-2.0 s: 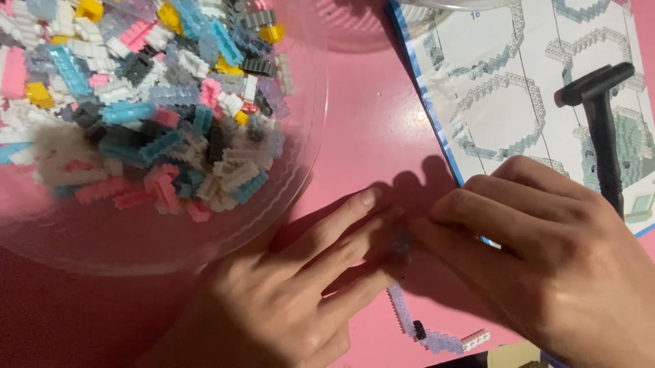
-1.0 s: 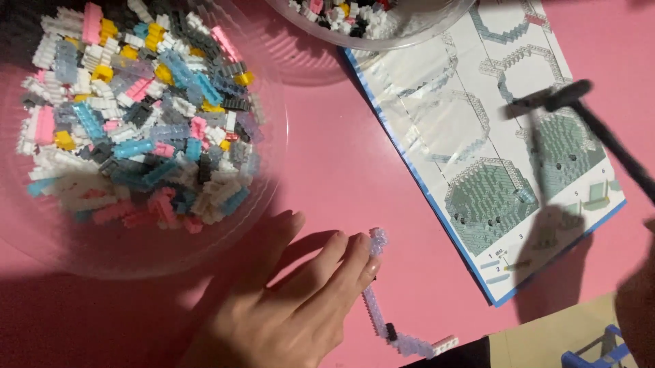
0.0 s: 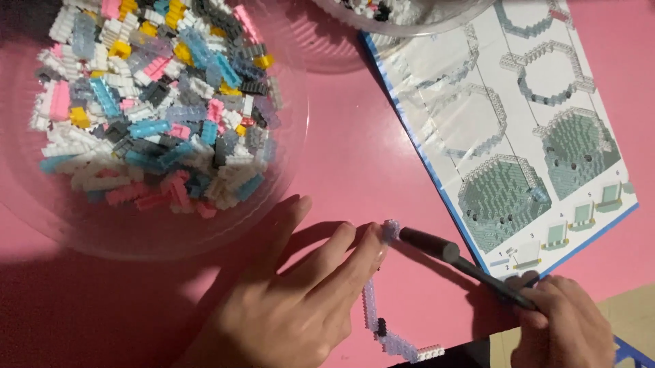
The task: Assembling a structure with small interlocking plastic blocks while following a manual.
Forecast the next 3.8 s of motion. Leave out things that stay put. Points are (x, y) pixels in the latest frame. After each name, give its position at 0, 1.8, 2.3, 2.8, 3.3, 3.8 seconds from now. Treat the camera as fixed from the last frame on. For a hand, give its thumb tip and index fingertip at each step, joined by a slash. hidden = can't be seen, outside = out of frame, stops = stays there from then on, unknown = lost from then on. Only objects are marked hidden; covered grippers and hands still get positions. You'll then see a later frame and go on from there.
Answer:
small black toy hammer: (475, 272) (610, 136) stops
curved lavender, black and white block assembly: (370, 304) (388, 304) (389, 298) (384, 301) stops
tiny translucent lavender block: (391, 228) hidden hidden hidden (406, 226) (405, 225)
left hand: (357, 280)/(378, 238) (373, 291)/(381, 254) (364, 276)/(382, 228) (362, 278)/(378, 236) (367, 282)/(381, 235) (372, 278)/(377, 243)
right hand: (537, 309)/(520, 302) (611, 203)/(624, 188) (471, 223)/(497, 227) (404, 244)/(405, 211) (410, 266)/(402, 205) (418, 243)/(401, 209)

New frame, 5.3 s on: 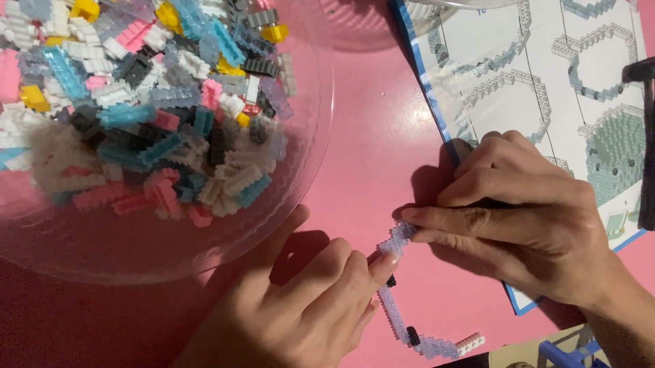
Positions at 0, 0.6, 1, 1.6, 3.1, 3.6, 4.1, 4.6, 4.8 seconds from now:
small black toy hammer: (650, 138) (650, 138) (650, 138) (650, 138) (653, 211) (517, 278) (496, 265) (559, 295) (551, 291)
tiny translucent lavender block: (405, 230) (401, 237) (399, 240) (396, 248) (407, 221) stops
left hand: (378, 283)/(389, 250) (397, 272)/(371, 275) (375, 281)/(350, 297) (376, 289)/(386, 254) (409, 351)/(405, 260) (402, 345)/(402, 266) (403, 348)/(402, 267) (402, 342)/(397, 261) (403, 345)/(400, 261)
right hand: (424, 239)/(407, 210) (407, 225)/(421, 220) (399, 222)/(430, 232) (391, 219)/(466, 274) outside (556, 288)/(554, 320) (547, 316)/(530, 295) (613, 311)/(574, 311) (601, 313)/(586, 331)

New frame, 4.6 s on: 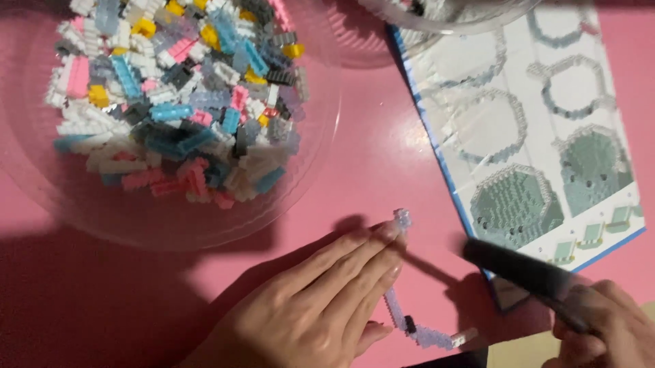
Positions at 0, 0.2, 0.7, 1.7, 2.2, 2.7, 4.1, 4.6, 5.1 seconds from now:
small black toy hammer: (542, 293) (535, 289) (486, 260) (537, 294) (482, 249) (574, 150) stops
curved lavender, black and white block assembly: (394, 306) (395, 306) (396, 304) (396, 306) (395, 304) (398, 313) (448, 330) (451, 317) (472, 296)
left hand: (397, 324)/(394, 252) (398, 326)/(397, 252) (398, 324)/(402, 250) (394, 324)/(403, 248) (390, 325)/(400, 255) (407, 327)/(402, 252) (389, 286)/(383, 296) (396, 279)/(398, 283) (432, 294)/(429, 283)
right hand: (592, 309)/(557, 310) (580, 310)/(568, 328) (530, 307)/(519, 295) (536, 325)/(536, 305) (546, 295)/(541, 305) (529, 265)/(561, 223) (413, 337)/(443, 318) (417, 311)/(455, 309) (445, 295)/(479, 290)

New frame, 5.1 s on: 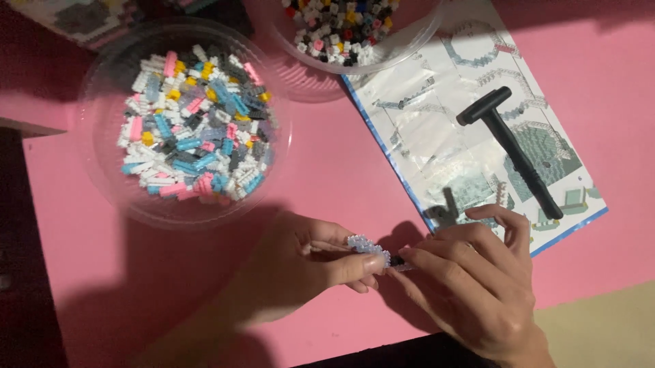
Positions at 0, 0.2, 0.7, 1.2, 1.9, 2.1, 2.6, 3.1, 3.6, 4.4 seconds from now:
curved lavender, black and white block assembly: (409, 266) (405, 269) (400, 260) (412, 220) (418, 215) (418, 214) (416, 217) stops
left hand: (379, 266)/(383, 261) (380, 269)/(377, 272) (362, 267)/(352, 255) (365, 244)/(360, 200) (367, 224)/(373, 208) (362, 221)/(376, 209) (362, 227)/(372, 207) stops
right hand: (385, 264)/(409, 258) (378, 265)/(403, 255) (372, 249)/(396, 242) (389, 212)/(407, 209) (394, 235)/(390, 212) (396, 233)/(391, 209) (389, 219)/(387, 204) (387, 222)/(386, 205) (390, 223)/(386, 205) (392, 219)/(386, 205)

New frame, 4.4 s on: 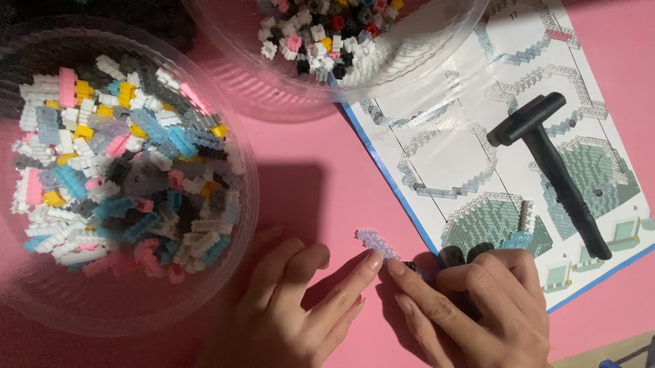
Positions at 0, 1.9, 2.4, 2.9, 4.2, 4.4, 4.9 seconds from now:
curved lavender, black and white block assembly: (430, 274) (448, 278) (436, 281) (433, 289) (417, 316) stops
left hand: (364, 286)/(375, 256) (360, 287)/(361, 237) (374, 311)/(378, 260) (380, 333)/(380, 271) (371, 342)/(367, 294) stops

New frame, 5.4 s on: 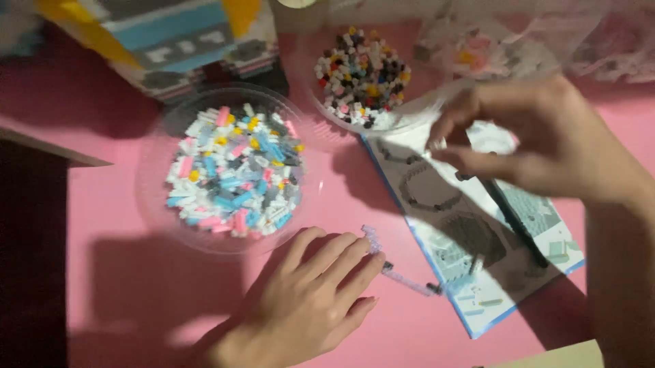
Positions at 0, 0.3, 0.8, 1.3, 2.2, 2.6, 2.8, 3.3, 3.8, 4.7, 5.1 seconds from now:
small black toy hammer: (505, 208) (505, 208) (505, 208) (505, 208) (505, 208) (505, 208) (505, 208) (505, 208) (530, 233) (503, 203) (445, 184)
curved lavender, black and white block assembly: (408, 282) (404, 288) (394, 283) (385, 284) (377, 289) (376, 288) (375, 286) (372, 286) (374, 300) (372, 313) (373, 318)
tiny white block: (435, 147) (424, 172) (408, 206) (394, 235) (387, 234) (388, 234) (387, 233) (384, 226) (384, 230) (378, 237) hidden
left hand: (379, 289)/(379, 257) (375, 288)/(378, 256) (380, 273)/(378, 256) (378, 271)/(375, 256) (369, 265)/(374, 259) (367, 265)/(373, 261) (366, 263)/(373, 259) (364, 267)/(369, 258) (360, 270)/(369, 261) (354, 284)/(368, 269) (354, 284)/(358, 284)
right hand: (437, 156)/(435, 142) (448, 227)/(436, 218) (421, 237)/(398, 225) (395, 255)/(391, 218) (394, 243)/(388, 226) (388, 243)/(386, 225) (384, 240)/(393, 227) (413, 243)/(417, 217) (554, 268)/(549, 256) (525, 222)/(541, 214) (296, 191)/(293, 181)

